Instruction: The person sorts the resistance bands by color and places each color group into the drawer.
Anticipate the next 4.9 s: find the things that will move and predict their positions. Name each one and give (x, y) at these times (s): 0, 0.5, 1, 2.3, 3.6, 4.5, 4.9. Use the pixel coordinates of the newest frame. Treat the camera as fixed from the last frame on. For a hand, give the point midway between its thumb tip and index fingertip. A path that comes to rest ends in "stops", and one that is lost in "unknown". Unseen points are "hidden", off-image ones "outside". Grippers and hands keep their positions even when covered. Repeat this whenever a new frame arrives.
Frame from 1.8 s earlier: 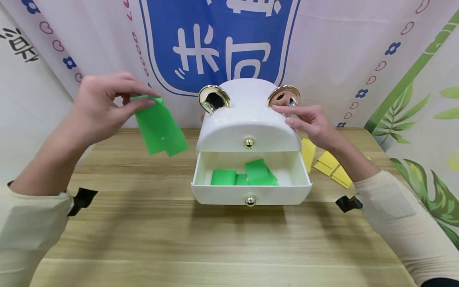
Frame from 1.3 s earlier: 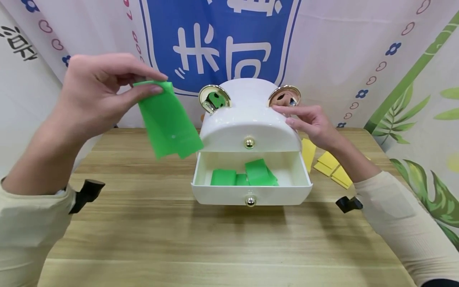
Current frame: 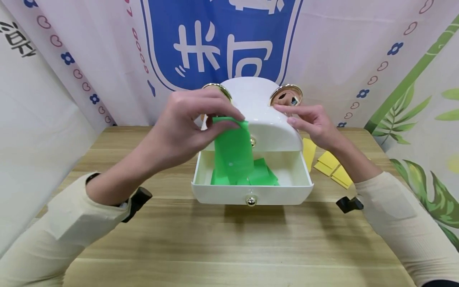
green resistance band: (233, 150) (247, 156) (244, 166) hidden (228, 165) hidden hidden
white rectangular drawer with gold knob: (252, 185) (252, 185) (252, 185) (252, 185) (251, 181) (252, 161) (250, 162)
left hand: (236, 124) (249, 136) (248, 152) (241, 176) (246, 196) (245, 176) (234, 182)

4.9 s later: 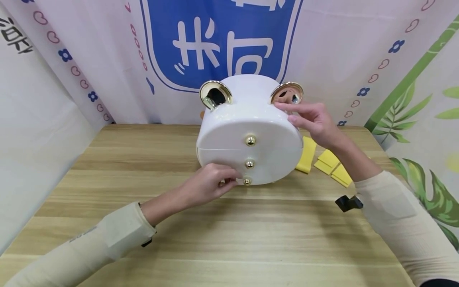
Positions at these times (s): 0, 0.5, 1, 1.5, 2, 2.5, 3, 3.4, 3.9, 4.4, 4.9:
white curved drawer with gold knob: (249, 178) (249, 178) (249, 178) (249, 178) (249, 178) (249, 178) (249, 178) (249, 178) (243, 177) (247, 186) (248, 193)
left hand: (234, 181) (217, 135) (213, 118) (216, 113) stops
right hand: (275, 112) (275, 112) (275, 113) (276, 114) (292, 123) (272, 158) (242, 188) (237, 186) (236, 186) (235, 205) (236, 216)

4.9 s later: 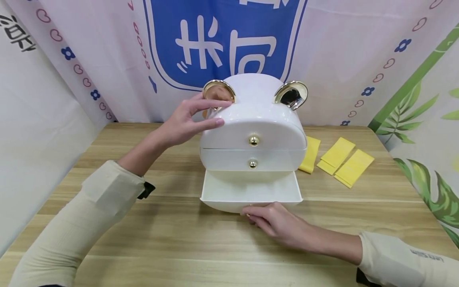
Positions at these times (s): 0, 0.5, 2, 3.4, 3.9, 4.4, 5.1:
yellow resistance band: (354, 168) (354, 168) (354, 168) (354, 168) (353, 168) (351, 168) (347, 182)
right hand: (238, 216) (239, 221) (308, 187) (350, 148) unknown

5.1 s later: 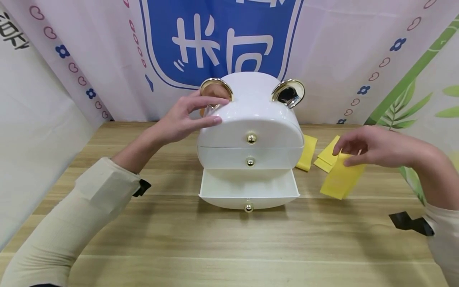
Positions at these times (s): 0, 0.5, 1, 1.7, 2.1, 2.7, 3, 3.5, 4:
yellow resistance band: (342, 177) (335, 180) (317, 175) (293, 160) (278, 164) (261, 180) (260, 181) (260, 185) (259, 185)
right hand: (330, 159) (327, 162) (318, 158) (291, 144) (273, 148) (250, 171) (249, 174) stops

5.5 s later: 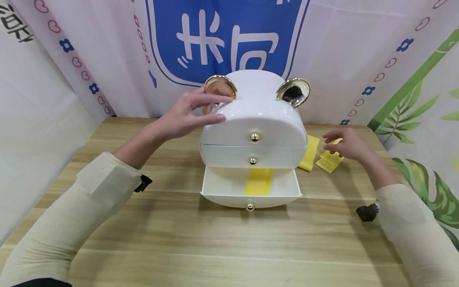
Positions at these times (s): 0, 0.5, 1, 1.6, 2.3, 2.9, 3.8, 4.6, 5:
yellow resistance band: (311, 153) (311, 153) (310, 152) (311, 152) (312, 150) (315, 148) (329, 131) (327, 149) (300, 161)
right hand: (316, 143) (305, 142) (308, 138) (309, 140) (312, 137) (314, 131) (337, 110) (330, 122) (297, 137)

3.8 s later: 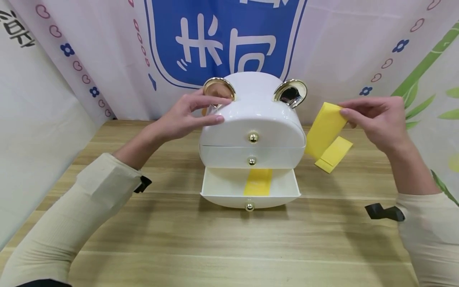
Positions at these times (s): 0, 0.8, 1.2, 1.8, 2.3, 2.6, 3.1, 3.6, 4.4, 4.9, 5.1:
yellow resistance band: (324, 131) (321, 148) (294, 159) (254, 175) (245, 182) stops
right hand: (334, 110) (327, 122) (295, 137) (249, 158) (238, 173) (238, 173) (240, 171) (238, 176) (272, 175) (321, 143) (329, 140)

